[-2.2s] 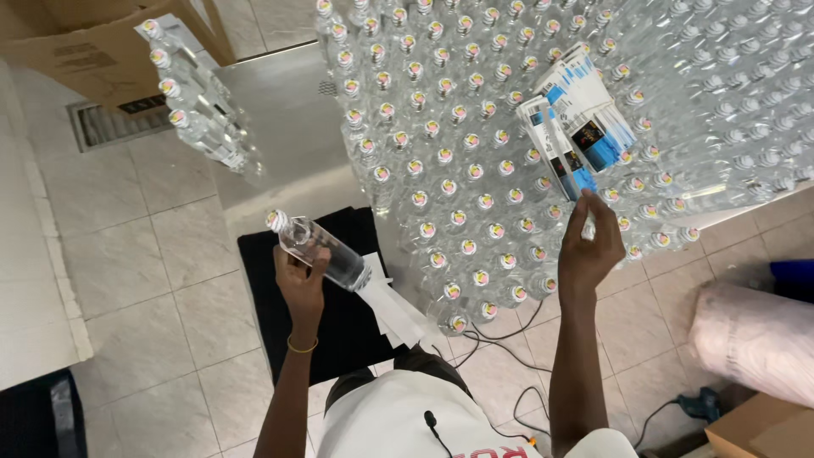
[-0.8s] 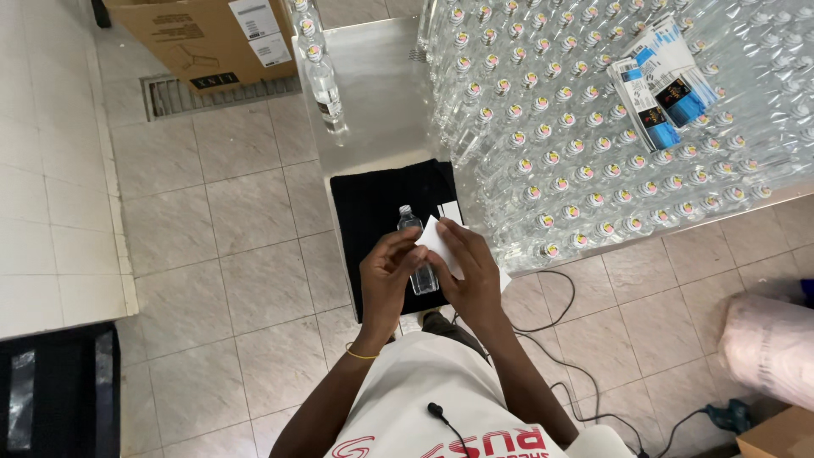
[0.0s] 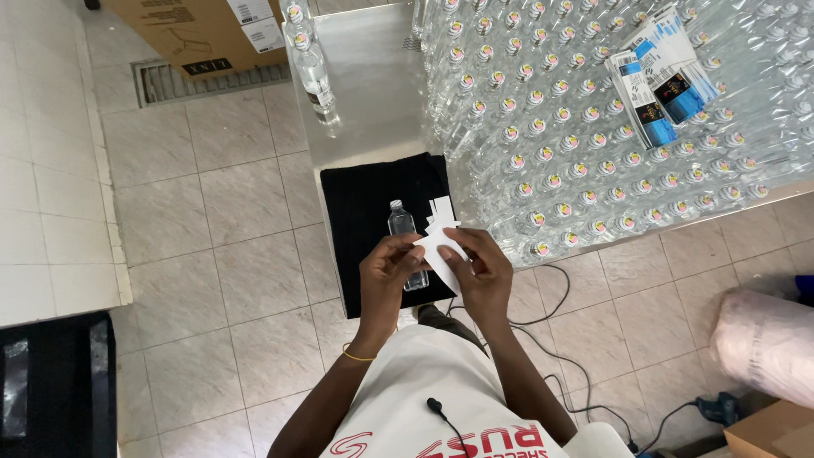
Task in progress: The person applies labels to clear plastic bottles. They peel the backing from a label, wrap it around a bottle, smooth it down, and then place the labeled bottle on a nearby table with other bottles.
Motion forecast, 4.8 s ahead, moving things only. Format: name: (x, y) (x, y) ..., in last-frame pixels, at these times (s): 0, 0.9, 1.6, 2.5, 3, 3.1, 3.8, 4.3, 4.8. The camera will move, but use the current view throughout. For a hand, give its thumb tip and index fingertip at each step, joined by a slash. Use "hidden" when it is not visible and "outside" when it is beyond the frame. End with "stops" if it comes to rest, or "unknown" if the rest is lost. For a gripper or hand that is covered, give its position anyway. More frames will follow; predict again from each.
blue and black label with white backing: (440, 254) (454, 243) (456, 254) (436, 226) (435, 238) (444, 236) (443, 252) (453, 241) (458, 245)
left hand: (420, 249)/(420, 236) (430, 240)/(432, 234) (444, 238)/(444, 231) (404, 243)/(388, 230) (435, 248)/(417, 232) (426, 249)/(415, 236) (425, 244)/(424, 239) (424, 239)/(422, 233) (440, 242)/(444, 237)
right hand: (443, 250)/(449, 232) (444, 251)/(457, 221) (447, 253)/(452, 233) (488, 222)/(505, 209) (432, 255)/(435, 231) (436, 252)/(443, 227) (432, 260)/(432, 229) (444, 257)/(463, 217) (450, 256)/(459, 227)

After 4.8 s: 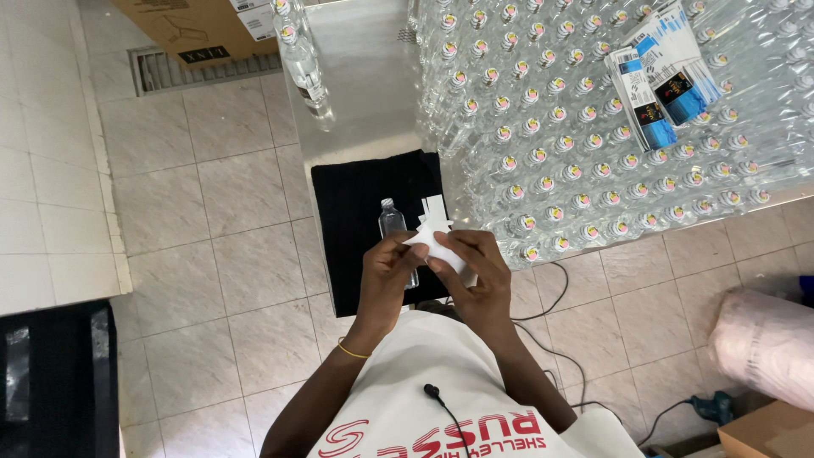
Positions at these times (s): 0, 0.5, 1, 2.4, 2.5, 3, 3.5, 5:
blue and black label with white backing: (440, 251) (446, 255) (454, 254) (457, 254) (461, 257) (457, 263) (457, 247) (427, 235)
left hand: (422, 246)/(428, 240) (432, 252)/(429, 239) (433, 252)/(438, 237) (430, 252)/(431, 248) (431, 253)/(431, 241) (444, 255)/(445, 254) (431, 248)/(431, 237) (440, 260)/(451, 245)
right hand: (431, 261)/(440, 233) (441, 263)/(443, 243) (441, 263)/(453, 233) (449, 262)/(463, 232) (448, 265)/(464, 237) (446, 264)/(448, 243) (455, 242)/(460, 232) (456, 264)/(453, 257)

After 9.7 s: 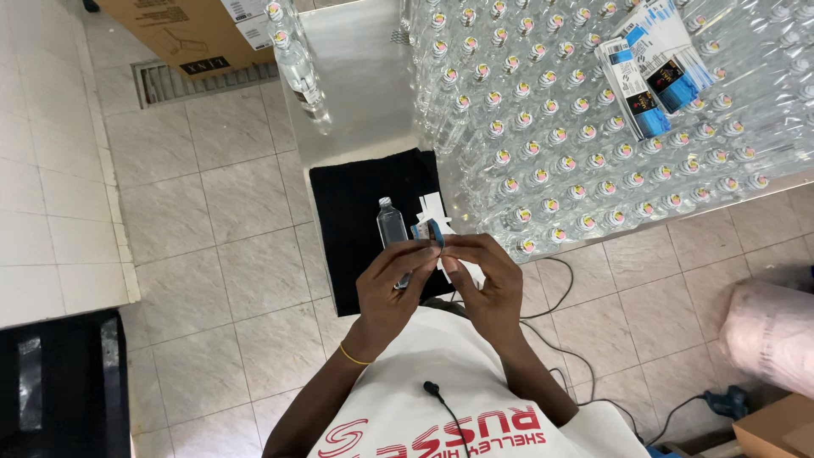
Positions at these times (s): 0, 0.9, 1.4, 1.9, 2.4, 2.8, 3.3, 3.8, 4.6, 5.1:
blue and black label with white backing: (431, 233) (435, 233) (433, 233) (432, 233) (430, 234) (430, 233) (430, 234) (453, 217) (420, 197) (417, 198)
left hand: (433, 258)/(439, 246) (429, 259)/(434, 247) (430, 260)/(436, 250) (427, 259)/(434, 248) (428, 259)/(435, 248) (427, 260)/(434, 249) (428, 261)/(434, 250) (420, 255)/(414, 232) (424, 255)/(432, 244) (427, 258)/(434, 252)
right hand: (447, 257)/(443, 250) (438, 260)/(440, 252) (441, 261)/(442, 253) (443, 260)/(441, 253) (441, 261)/(440, 254) (442, 261)/(440, 255) (441, 260)/(440, 255) (427, 263)/(424, 259) (435, 255)/(432, 246) (437, 260)/(435, 254)

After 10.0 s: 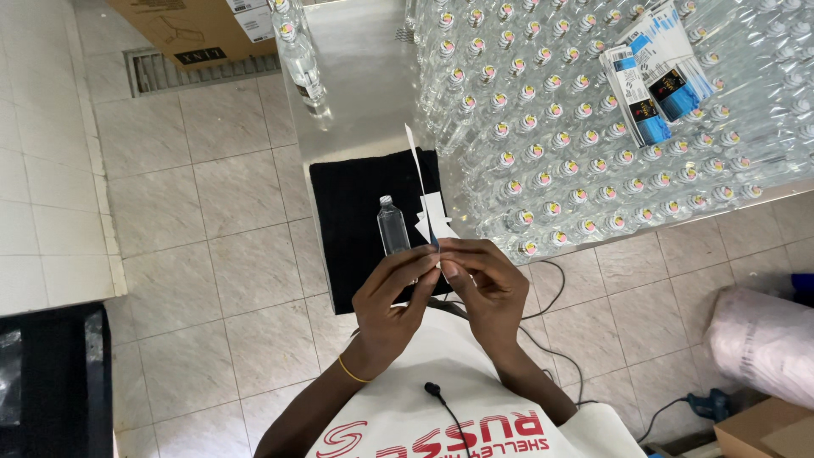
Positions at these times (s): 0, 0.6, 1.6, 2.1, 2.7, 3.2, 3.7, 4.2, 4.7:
blue and black label with white backing: (422, 196) (428, 184) (424, 190) (424, 191) (425, 188) (422, 185) (425, 178) (432, 217) (444, 252)
left hand: (438, 271)/(438, 258) (436, 271)/(437, 260) (437, 277)/(438, 268) (436, 277)/(437, 266) (435, 275)/(436, 266) (436, 273)/(436, 264) (435, 271)/(436, 262) (420, 266)/(431, 254) (420, 266)/(406, 231)
right hand: (444, 263)/(443, 255) (443, 268)/(447, 260) (443, 273)/(447, 266) (444, 274)/(447, 267) (443, 276)/(446, 267) (441, 273)/(447, 265) (442, 269)/(446, 261) (438, 266)/(444, 253) (516, 231)/(515, 225)

